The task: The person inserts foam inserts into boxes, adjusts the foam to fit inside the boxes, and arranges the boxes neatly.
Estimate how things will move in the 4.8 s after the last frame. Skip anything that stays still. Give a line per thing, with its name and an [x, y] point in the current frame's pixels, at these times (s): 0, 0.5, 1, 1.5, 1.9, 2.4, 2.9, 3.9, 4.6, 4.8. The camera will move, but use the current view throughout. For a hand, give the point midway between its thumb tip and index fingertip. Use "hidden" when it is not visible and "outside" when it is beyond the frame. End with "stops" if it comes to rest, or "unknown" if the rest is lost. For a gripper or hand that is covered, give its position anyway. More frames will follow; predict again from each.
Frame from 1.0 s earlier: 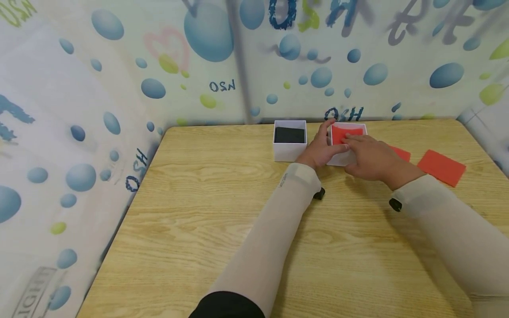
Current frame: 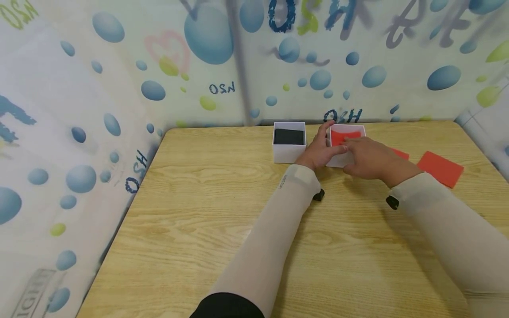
red foam insert: [402, 155] [402, 155] [402, 155] [402, 155] [402, 155] [388, 157] [387, 157] [389, 152] [395, 137] [397, 131]
right hand: [340, 157] [340, 156] [343, 147] [374, 134] [391, 142] [395, 158] [396, 164] [397, 152] [405, 133] [405, 126]

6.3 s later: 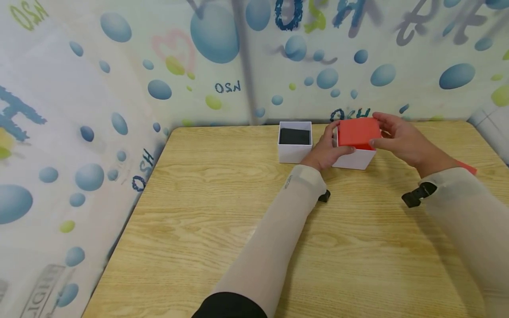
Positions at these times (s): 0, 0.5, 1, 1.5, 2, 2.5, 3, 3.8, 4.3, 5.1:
right hand: [367, 125] [366, 129] [353, 141] [348, 150] [347, 152] [346, 152] [346, 153] [350, 157] [349, 155] [356, 153]

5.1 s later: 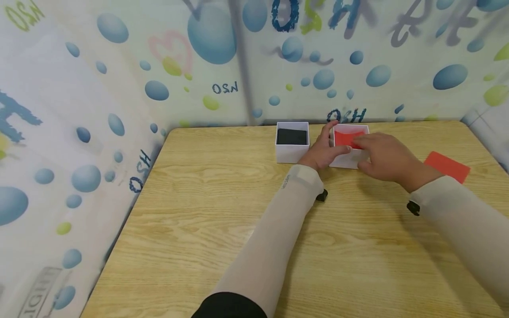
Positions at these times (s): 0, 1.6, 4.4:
right hand: [353, 152] [416, 136] [458, 157]

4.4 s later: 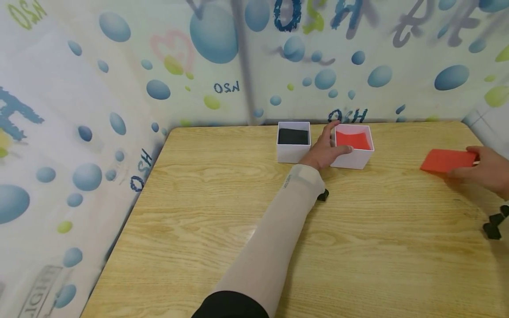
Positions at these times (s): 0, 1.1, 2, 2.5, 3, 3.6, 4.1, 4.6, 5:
red foam insert: [448, 162] [419, 130] [370, 132] [356, 134] [355, 134] [354, 134] [352, 134] [345, 134] [347, 131]
right hand: [459, 158] [424, 128] [374, 128] [360, 129] [359, 131] [360, 130] [352, 139] [343, 146] [338, 151]

